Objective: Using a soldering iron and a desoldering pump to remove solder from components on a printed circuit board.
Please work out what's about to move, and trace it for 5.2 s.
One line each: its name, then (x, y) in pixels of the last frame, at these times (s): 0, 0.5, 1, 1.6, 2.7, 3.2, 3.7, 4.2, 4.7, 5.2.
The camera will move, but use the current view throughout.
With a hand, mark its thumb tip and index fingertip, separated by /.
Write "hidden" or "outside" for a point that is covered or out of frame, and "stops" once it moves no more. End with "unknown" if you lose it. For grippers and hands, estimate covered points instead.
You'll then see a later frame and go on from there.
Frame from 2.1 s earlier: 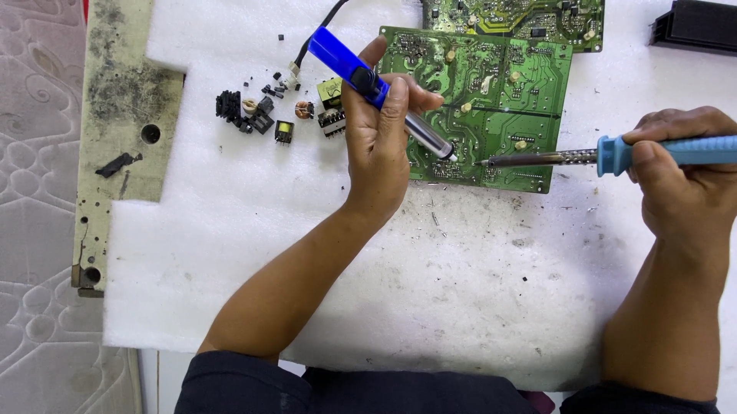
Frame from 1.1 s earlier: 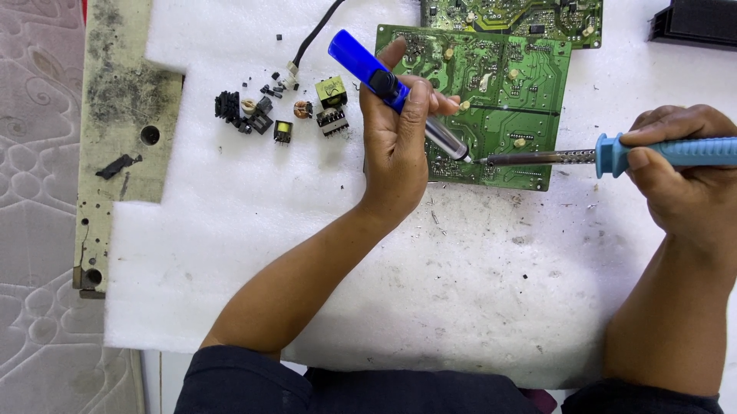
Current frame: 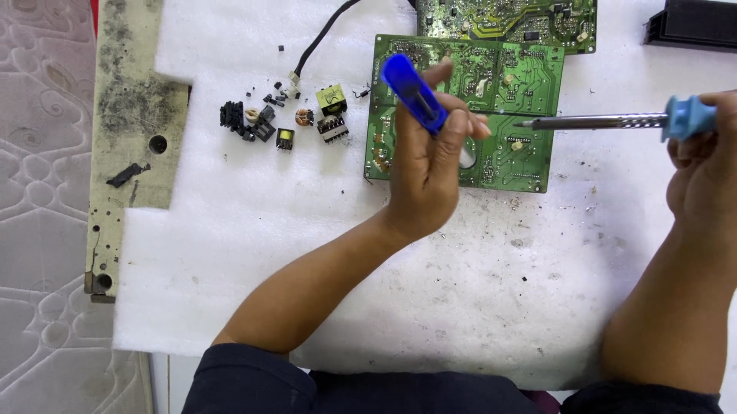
blue and silver desoldering pump: (431, 114) (360, 121) (341, 98) (351, 91) (362, 89) (367, 89) (366, 86) (372, 83) (375, 89) (375, 91)
soldering iron with light blue handle: (684, 118) (646, 126) (634, 126) (627, 127) (622, 111) (624, 118) (625, 115) (623, 121) stops
left hand: (460, 117)/(451, 72) (297, 77)/(380, 143) (327, 67)/(345, 24) (367, 77)/(357, 42) (379, 83)/(368, 45) (383, 81)/(366, 39) (386, 78)/(364, 36) (395, 75)/(359, 30) (393, 83)/(376, 40) (392, 84)/(375, 44)
right hand: (714, 100)/(700, 119) (676, 104)/(675, 120) (665, 103)/(659, 117) (656, 101)/(652, 118) (643, 87)/(628, 97) (637, 102)/(633, 100) (638, 94)/(631, 100) (634, 103)/(631, 104) (635, 95)/(632, 108) (633, 103)/(628, 107)

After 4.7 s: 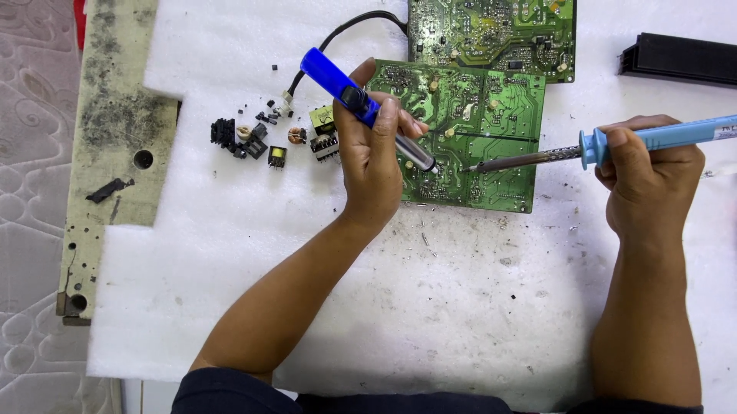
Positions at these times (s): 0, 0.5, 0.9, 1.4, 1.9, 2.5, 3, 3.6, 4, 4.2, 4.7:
blue and silver desoldering pump: (371, 113) (370, 115) (379, 113) (323, 77) (369, 90) (390, 100) (389, 102) (403, 110) (406, 109) (409, 109) (412, 113)
left hand: (389, 108)/(372, 67) (387, 109)/(371, 71) (396, 106)/(380, 66) (341, 59)/(320, 18) (389, 80)/(379, 39) (414, 98)/(403, 54) (411, 100)/(399, 55) (424, 107)/(416, 67) (428, 108)/(422, 70) (430, 110)/(428, 84) (434, 114)/(430, 85)
right hand: (612, 123)/(610, 135) (611, 131)/(607, 135) (612, 138)/(608, 136) (612, 136)/(608, 134) (609, 141)/(607, 132) (605, 146)/(606, 134) (610, 142)/(611, 133) (607, 143)/(609, 137) (609, 154)/(609, 135) (609, 159)/(609, 137) (612, 144)/(613, 143)

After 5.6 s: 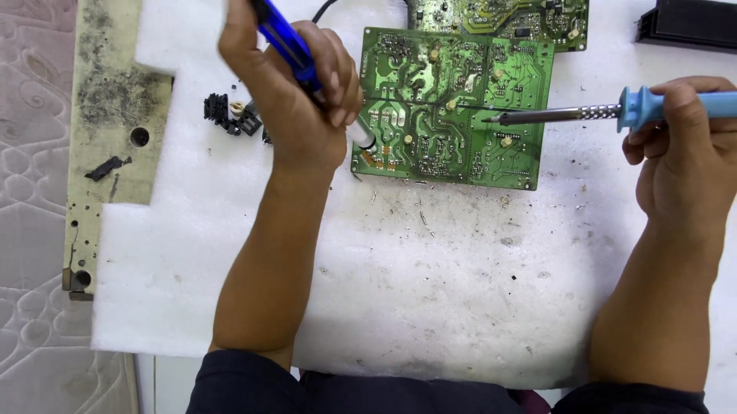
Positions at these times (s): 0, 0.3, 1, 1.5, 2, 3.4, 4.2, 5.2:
blue and silver desoldering pump: (309, 71) (309, 68) (334, 90) (349, 101) (349, 98) (322, 75) (353, 48) (351, 56)
soldering iron with light blue handle: (643, 108) (641, 110) (541, 130) (502, 144) (513, 138) (539, 139) (632, 112) (618, 115)
left hand: (246, 9)/(324, 81) (291, 25)/(300, 36) (279, 53)/(324, 17) (306, 66)/(336, 28) (311, 67)/(338, 30) (266, 41)/(296, 12) (373, 38)/outside (357, 37)/(357, 5)
right hand: (678, 86)/(662, 99) (676, 89)/(660, 96) (499, 174)/(536, 146) (458, 188)/(493, 162) (464, 176)/(505, 158) (508, 181)/(538, 160) (684, 88)/(659, 104) (664, 90)/(639, 107)

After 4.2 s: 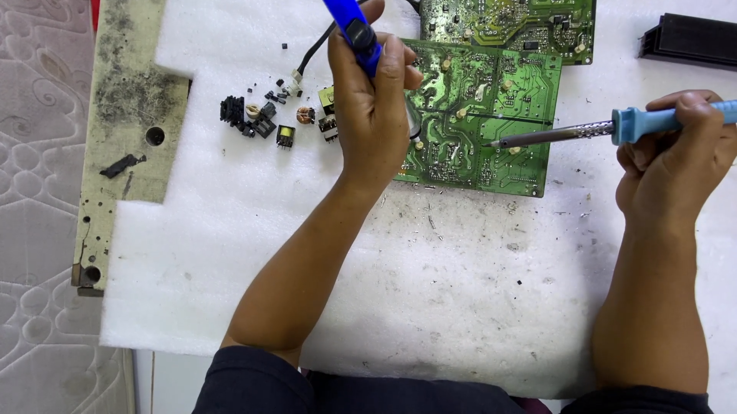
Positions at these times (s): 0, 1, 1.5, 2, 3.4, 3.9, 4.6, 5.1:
blue and silver desoldering pump: (371, 58) (366, 65) (373, 68) (386, 79) (445, 85) (336, 90) (347, 78) (360, 71)
soldering iron with light blue handle: (633, 125) (620, 127) (618, 126) (618, 128) (679, 118) (627, 130) (625, 129) (622, 127)
left hand: (391, 48)/(381, 11) (374, 47)/(374, 17) (382, 57)/(380, 22) (397, 67)/(391, 33) (473, 86)/(469, 47) (281, 28)/(357, 94) (318, 33)/(350, 60) (365, 41)/(369, 50)
right hand: (683, 103)/(659, 118) (664, 105)/(640, 121) (657, 101)/(643, 120) (651, 111)/(650, 117) (720, 120)/(707, 104) (667, 109)/(654, 120) (668, 102)/(651, 118) (665, 100)/(646, 117)

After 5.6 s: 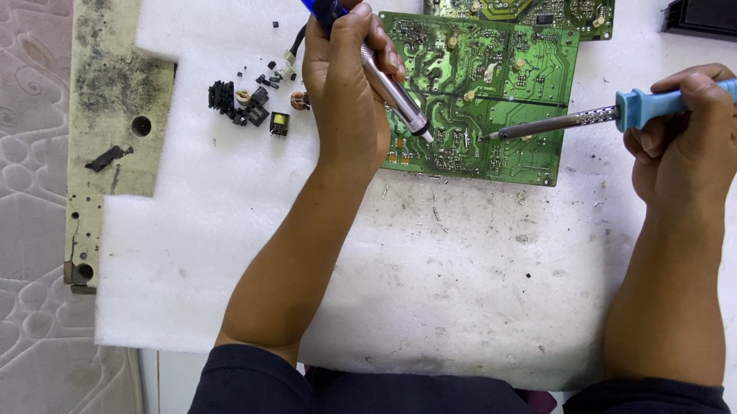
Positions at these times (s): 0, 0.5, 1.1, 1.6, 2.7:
blue and silver desoldering pump: (362, 51) (369, 52) (383, 55) (383, 55) (416, 61)
soldering iron with light blue handle: (638, 109) (640, 132) (644, 120) (640, 117) (633, 105)
left hand: (363, 14)/(366, 21) (395, 27)/(382, 23) (412, 36)/(401, 39) (411, 37)/(399, 37) (437, 56)/(429, 8)
right hand: (688, 80)/(666, 97) (703, 113)/(669, 125) (699, 94)/(671, 112) (695, 90)/(667, 107) (668, 77)/(659, 91)

